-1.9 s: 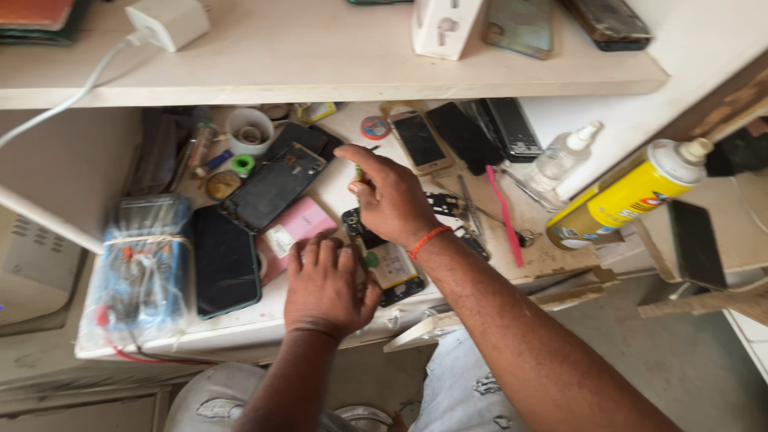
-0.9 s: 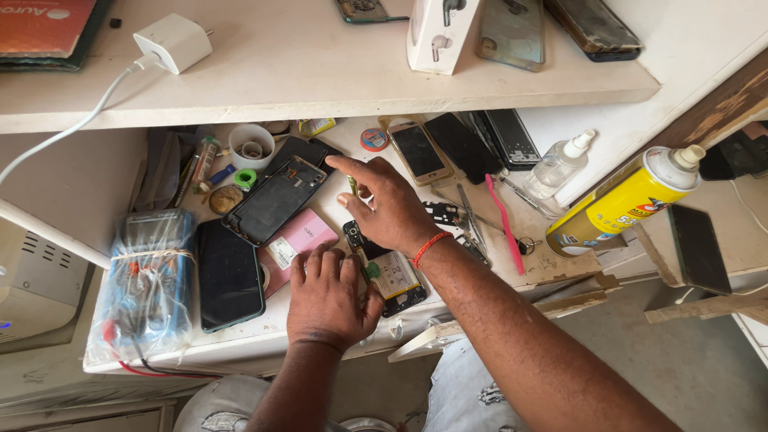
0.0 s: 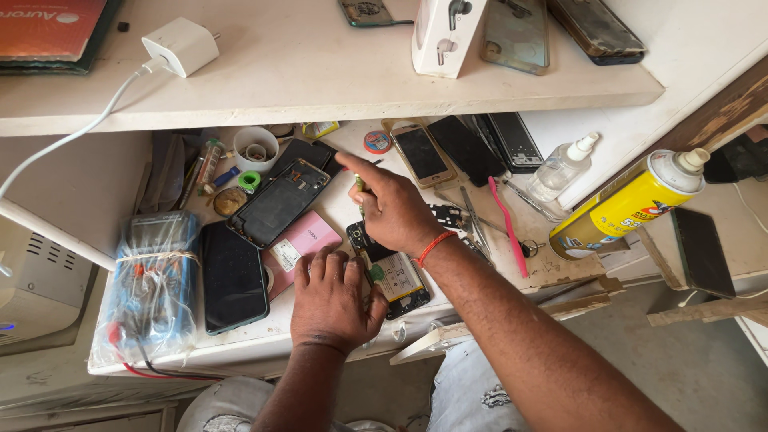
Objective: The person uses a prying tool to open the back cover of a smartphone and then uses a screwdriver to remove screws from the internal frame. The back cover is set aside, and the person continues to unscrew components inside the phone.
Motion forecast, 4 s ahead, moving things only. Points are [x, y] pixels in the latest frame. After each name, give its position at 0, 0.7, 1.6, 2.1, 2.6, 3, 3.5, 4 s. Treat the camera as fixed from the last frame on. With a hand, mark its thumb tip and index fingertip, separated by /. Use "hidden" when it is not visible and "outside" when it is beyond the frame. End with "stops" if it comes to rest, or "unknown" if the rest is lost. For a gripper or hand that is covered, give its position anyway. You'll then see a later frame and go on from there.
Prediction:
right hand: [362, 197]/[341, 153] [361, 198]/[350, 156] [372, 192]/[362, 149] [373, 193]/[364, 149] [374, 194]/[368, 142] [365, 203]/[363, 147] [363, 205]/[356, 151] [359, 201]/[360, 154]

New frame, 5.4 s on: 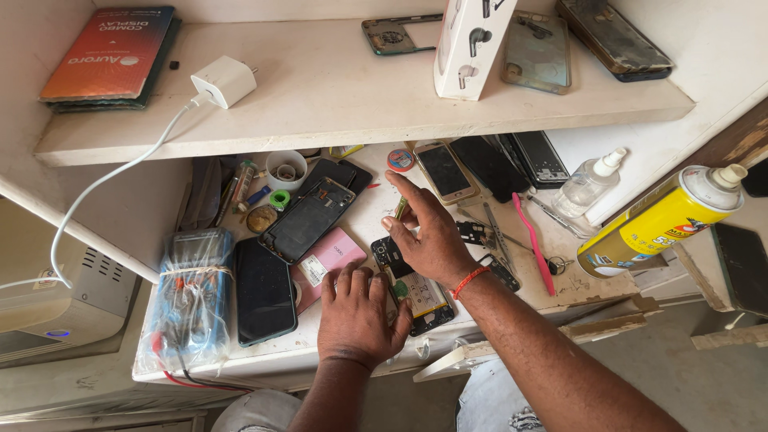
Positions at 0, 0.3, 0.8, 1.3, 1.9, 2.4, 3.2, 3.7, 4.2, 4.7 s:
small green precision screwdriver: [400, 211] [400, 210] [396, 209] [394, 212] [397, 211] [397, 210] [401, 212] [400, 224] [395, 230] [395, 230]
right hand: [389, 223]/[389, 174] [393, 220]/[391, 165] [391, 220]/[385, 170] [383, 220]/[379, 176] [393, 218]/[383, 171] [394, 219]/[383, 174] [400, 212]/[393, 175] [399, 226]/[387, 192] [396, 233]/[382, 196] [394, 233]/[383, 197]

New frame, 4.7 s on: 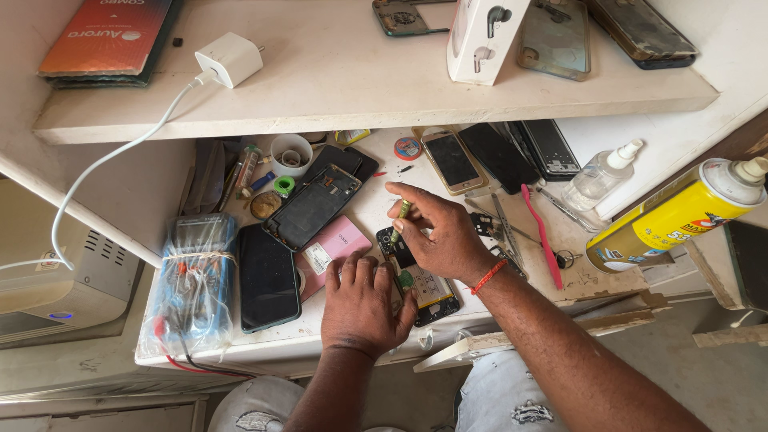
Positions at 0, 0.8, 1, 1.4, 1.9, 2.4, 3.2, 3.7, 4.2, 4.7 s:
right hand: [400, 222]/[389, 185] [400, 221]/[391, 184] [399, 222]/[390, 184] [400, 220]/[391, 183] [401, 223]/[381, 188] [386, 232]/[370, 192] [394, 232]/[371, 196] [382, 226]/[382, 183] [398, 232]/[375, 191] [382, 232]/[378, 183]

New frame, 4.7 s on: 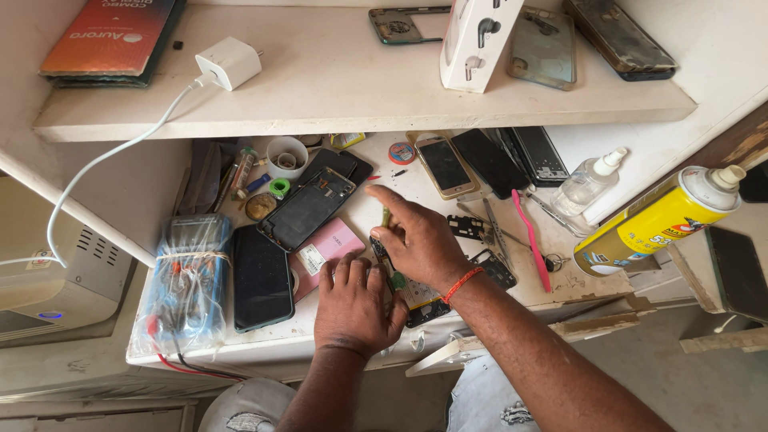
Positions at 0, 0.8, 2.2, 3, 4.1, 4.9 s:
right hand: [376, 234]/[372, 186] [376, 236]/[367, 199] [377, 223]/[367, 186] [385, 229]/[368, 186] [381, 236]/[372, 182] [392, 233]/[385, 178]

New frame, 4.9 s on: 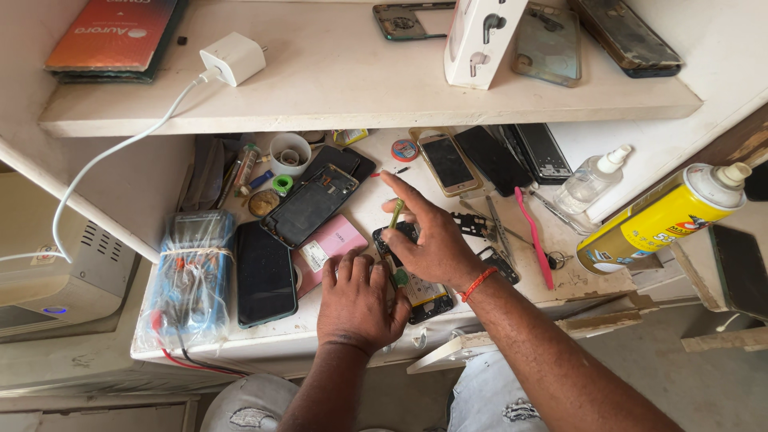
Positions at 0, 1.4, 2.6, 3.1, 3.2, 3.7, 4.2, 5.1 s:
small green precision screwdriver: [395, 217] [396, 218] [399, 218] [403, 219] [402, 222] [401, 220] [428, 203] [440, 201]
right hand: [394, 230]/[387, 175] [395, 226]/[383, 177] [400, 223]/[392, 183] [406, 221]/[396, 183] [403, 223]/[394, 186] [401, 223]/[393, 187] [424, 205]/[430, 162] [437, 201]/[442, 168]

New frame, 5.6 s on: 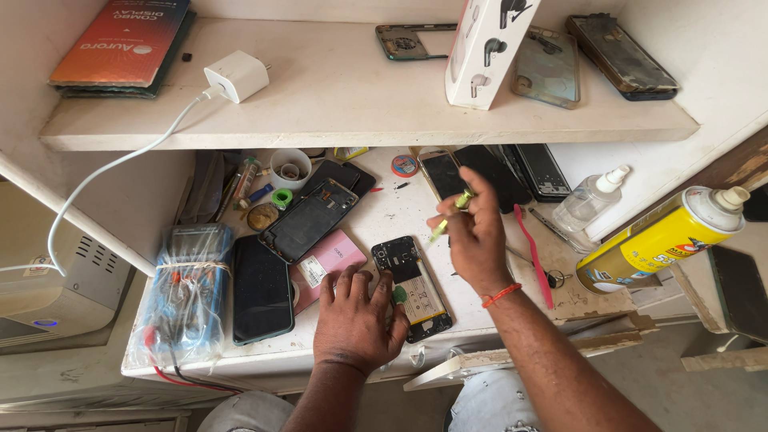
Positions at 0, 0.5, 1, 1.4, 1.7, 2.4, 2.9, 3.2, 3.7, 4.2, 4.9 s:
small green precision screwdriver: [450, 216] [423, 232] [422, 231] [420, 232] [422, 230] [416, 231] [417, 227] [418, 227] [417, 234] [418, 232] [410, 234]
right hand: [451, 211]/[456, 176] [428, 219]/[432, 207] [423, 222]/[427, 210] [420, 228]/[424, 210] [423, 226]/[427, 207] [411, 232]/[416, 211] [402, 243]/[415, 206] [410, 242]/[414, 206] [412, 247]/[411, 205] [414, 244]/[413, 199] [395, 251]/[397, 209]

